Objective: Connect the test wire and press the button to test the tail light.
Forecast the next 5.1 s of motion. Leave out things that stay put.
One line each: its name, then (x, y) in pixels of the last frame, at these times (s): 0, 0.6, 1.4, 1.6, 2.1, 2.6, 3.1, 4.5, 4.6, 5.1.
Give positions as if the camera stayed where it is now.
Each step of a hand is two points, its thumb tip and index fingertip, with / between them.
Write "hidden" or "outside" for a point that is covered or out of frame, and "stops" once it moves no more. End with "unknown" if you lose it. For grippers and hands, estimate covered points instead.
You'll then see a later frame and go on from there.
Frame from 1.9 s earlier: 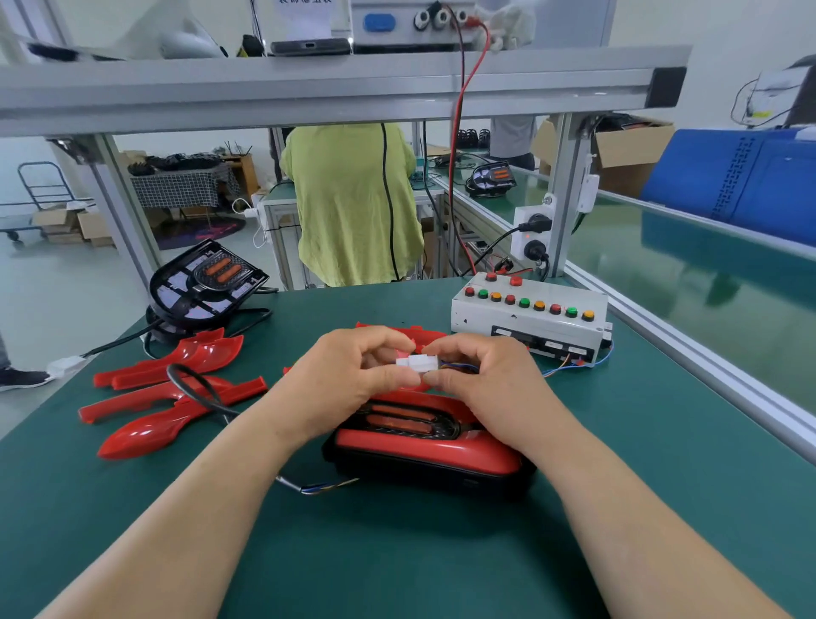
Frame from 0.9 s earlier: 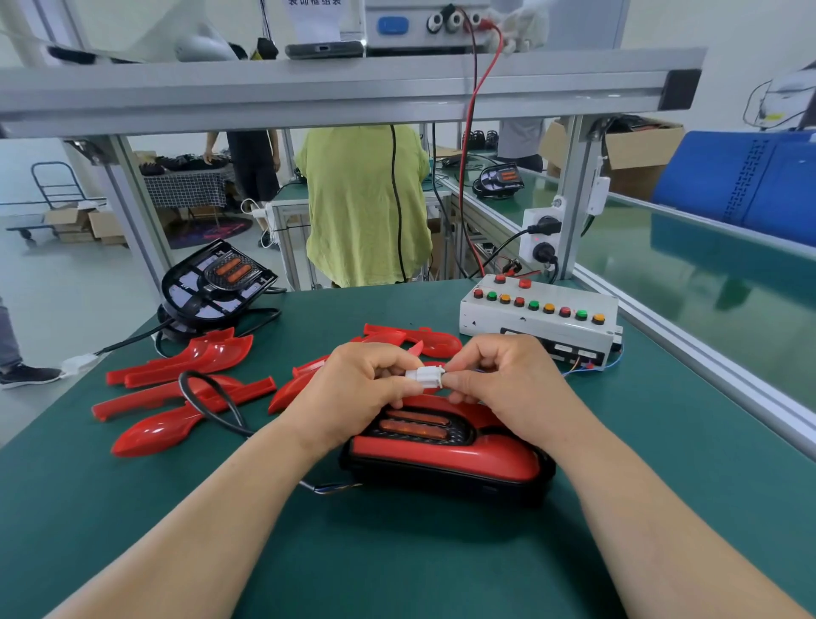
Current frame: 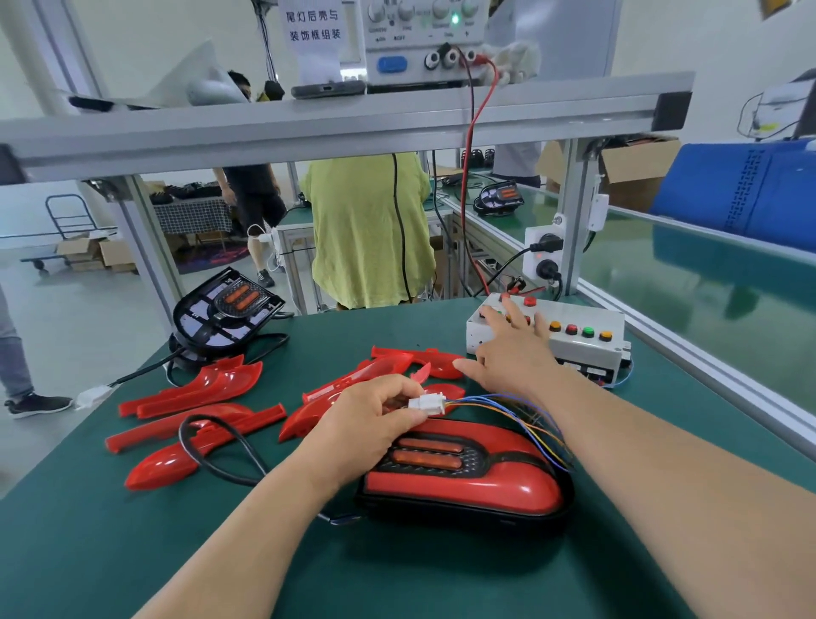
multicolored test wire with white plug: (491, 411) (492, 410) (497, 411) (497, 411) (498, 411) (497, 411) (498, 410) (489, 399) (490, 400) (438, 394)
right hand: (451, 360)/(476, 371) (451, 355)/(475, 330) (469, 364)/(488, 340) (474, 360)/(490, 318) (503, 345)/(523, 308) (498, 342)/(515, 306) (494, 345)/(510, 313) (494, 349)/(510, 313) (497, 348)/(513, 305) (435, 394)/(439, 377)

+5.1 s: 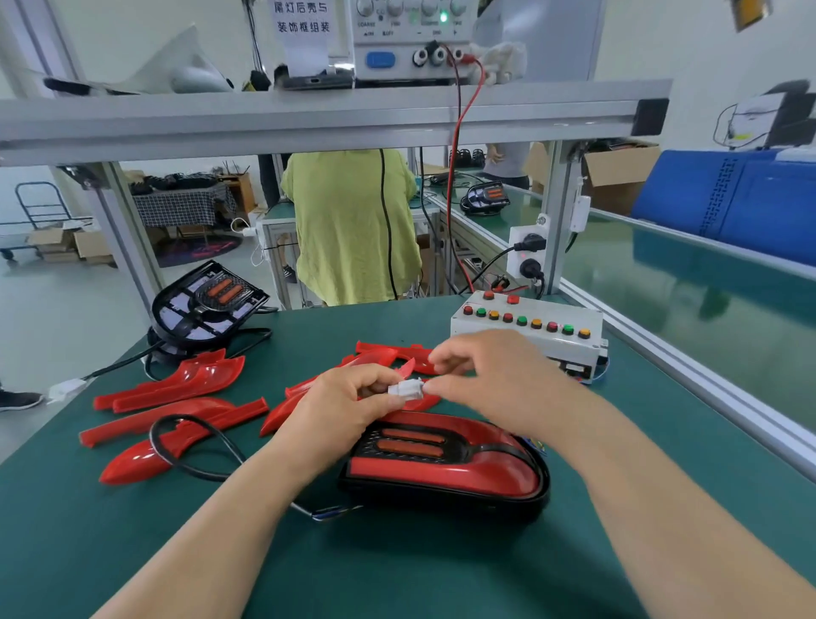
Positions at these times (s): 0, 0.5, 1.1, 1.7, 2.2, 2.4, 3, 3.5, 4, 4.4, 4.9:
red and black tail light: (446, 462) (446, 462) (446, 462) (446, 462) (446, 462) (445, 457) (381, 341) (454, 329) (479, 325) (511, 315) (499, 350)
multicolored test wire with white plug: (421, 388) (425, 382) (499, 398) (492, 386) (476, 401) (477, 401) (513, 441) stops
left hand: (404, 399)/(411, 387) (407, 393)/(413, 383) (380, 380)/(383, 367) (376, 397)/(380, 401) (387, 390)/(336, 446) (399, 393)/(386, 444) (311, 345)/(333, 351) (368, 342)/(392, 325) (417, 386)/(433, 361) (431, 460)/(436, 403) (355, 492)/(366, 451)
right hand: (418, 387)/(422, 371) (412, 389)/(412, 382) (459, 377)/(468, 377) (471, 402)/(480, 383) (472, 385)/(455, 394) (470, 385)/(454, 394) (504, 350)/(492, 320) (451, 336)/(415, 324) (507, 316)/(458, 296) (547, 301)/(495, 281) (534, 321)/(471, 313)

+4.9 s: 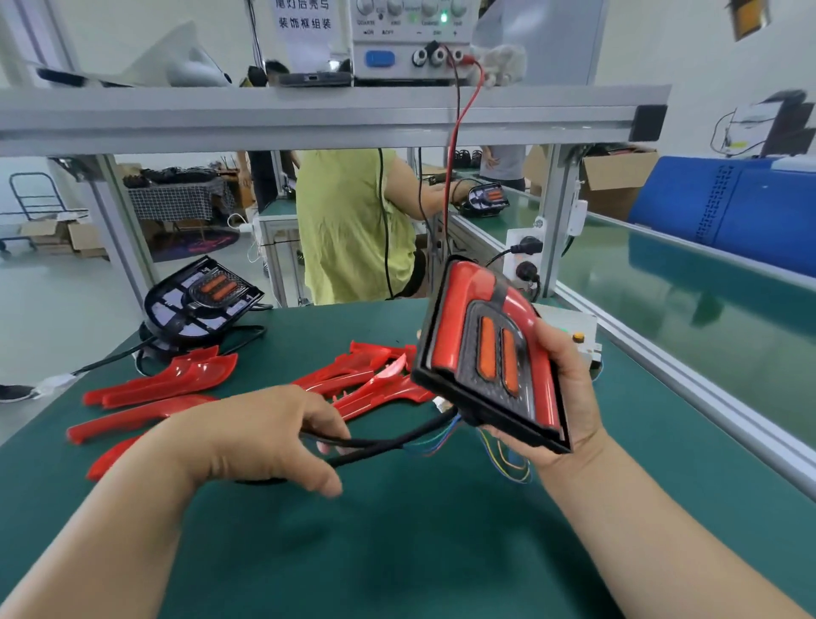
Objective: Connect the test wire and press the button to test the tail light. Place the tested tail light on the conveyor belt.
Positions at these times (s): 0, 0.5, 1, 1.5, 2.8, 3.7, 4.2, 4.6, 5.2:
red and black tail light: (492, 354) (409, 424) (384, 407) (423, 381) outside outside outside outside outside
left hand: (345, 494)/(357, 452) (344, 375)/(367, 351) (342, 360)/(356, 347) (366, 340)/(416, 375) outside outside outside outside outside
right hand: (527, 325)/(465, 316) (428, 418)/(387, 407) (409, 402)/(370, 395) (436, 352)/(439, 336) outside outside outside outside outside

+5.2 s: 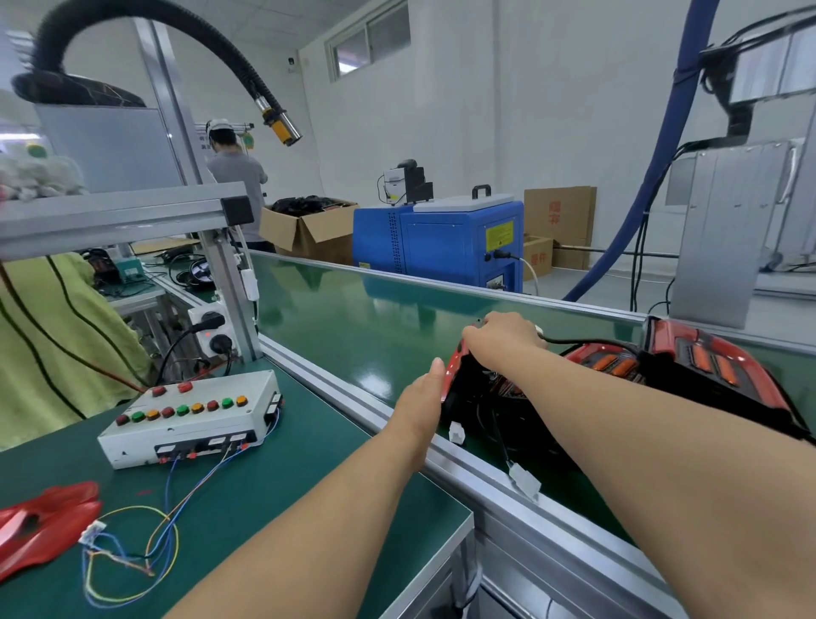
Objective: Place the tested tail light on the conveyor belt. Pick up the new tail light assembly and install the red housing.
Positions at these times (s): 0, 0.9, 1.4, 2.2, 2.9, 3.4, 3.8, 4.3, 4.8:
red and black tail light: (462, 380) (433, 378) hidden hidden hidden hidden hidden hidden hidden
left hand: (436, 357)/(445, 372) (173, 404)/(179, 454) outside outside outside outside outside outside outside
right hand: (476, 333)/(485, 336) (272, 349)/(244, 369) outside outside outside outside outside (39, 444)/outside outside

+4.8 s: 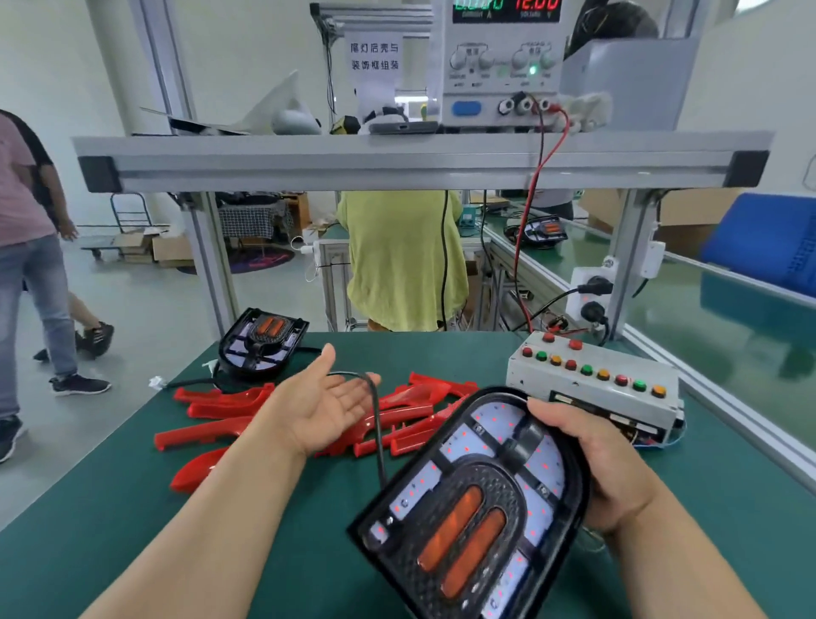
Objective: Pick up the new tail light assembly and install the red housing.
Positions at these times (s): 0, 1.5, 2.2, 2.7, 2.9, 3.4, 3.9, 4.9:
black tail light assembly with LED board: (478, 510) (473, 439) (449, 453) (440, 500) (449, 513) (461, 513) (460, 510) (464, 506)
curved red plastic housing: (411, 430) (411, 430) (411, 430) (411, 430) (411, 430) (411, 430) (443, 416) (464, 414)
left hand: (336, 346)/(361, 376) (325, 449)/(354, 459) (409, 401)/(419, 420) (418, 427)/(385, 457) (434, 435)/(390, 449) (447, 443)/(395, 457) (422, 412)/(415, 429) (393, 408)/(404, 415)
right hand: (523, 423)/(480, 417) (539, 382)/(501, 378) (502, 405)/(494, 392) (539, 392)/(587, 360) (536, 386)/(547, 361) (497, 435)/(513, 462) (500, 492)/(500, 488) (508, 425)/(500, 398)

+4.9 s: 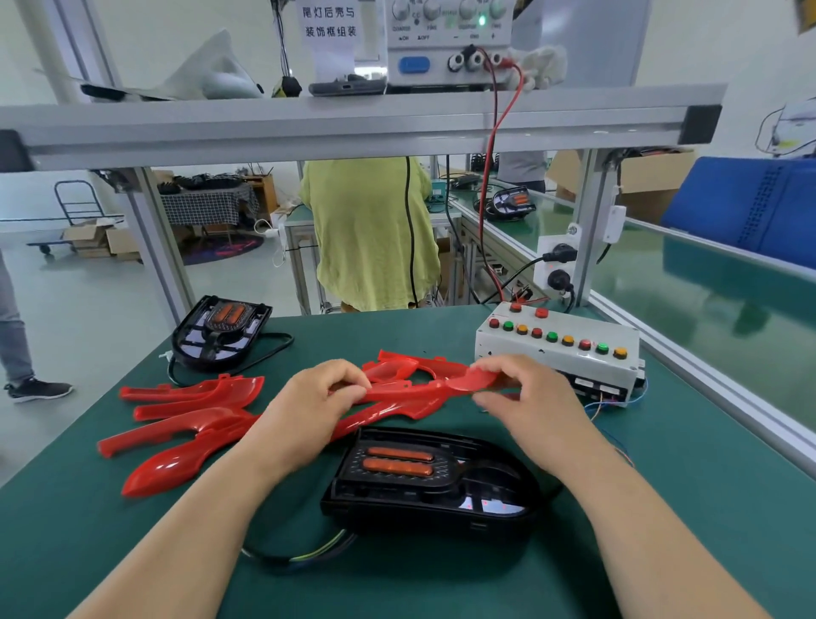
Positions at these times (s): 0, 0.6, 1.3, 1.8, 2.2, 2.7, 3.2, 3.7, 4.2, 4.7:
black tail light assembly with LED board: (433, 480) (432, 478) (446, 435) (450, 409) stops
curved red plastic housing: (427, 388) (417, 373) (431, 362) (451, 404) (462, 429) stops
left hand: (359, 388)/(369, 395) (375, 384)/(390, 376) (387, 379)/(407, 360) (403, 415)/(418, 392) (417, 434)/(428, 410) (422, 439)/(431, 416) (418, 440)/(431, 420) stops
right hand: (475, 396)/(466, 370) (478, 446)/(488, 449) (484, 374)/(466, 394) (498, 362)/(467, 376) (497, 359)/(463, 370) stops

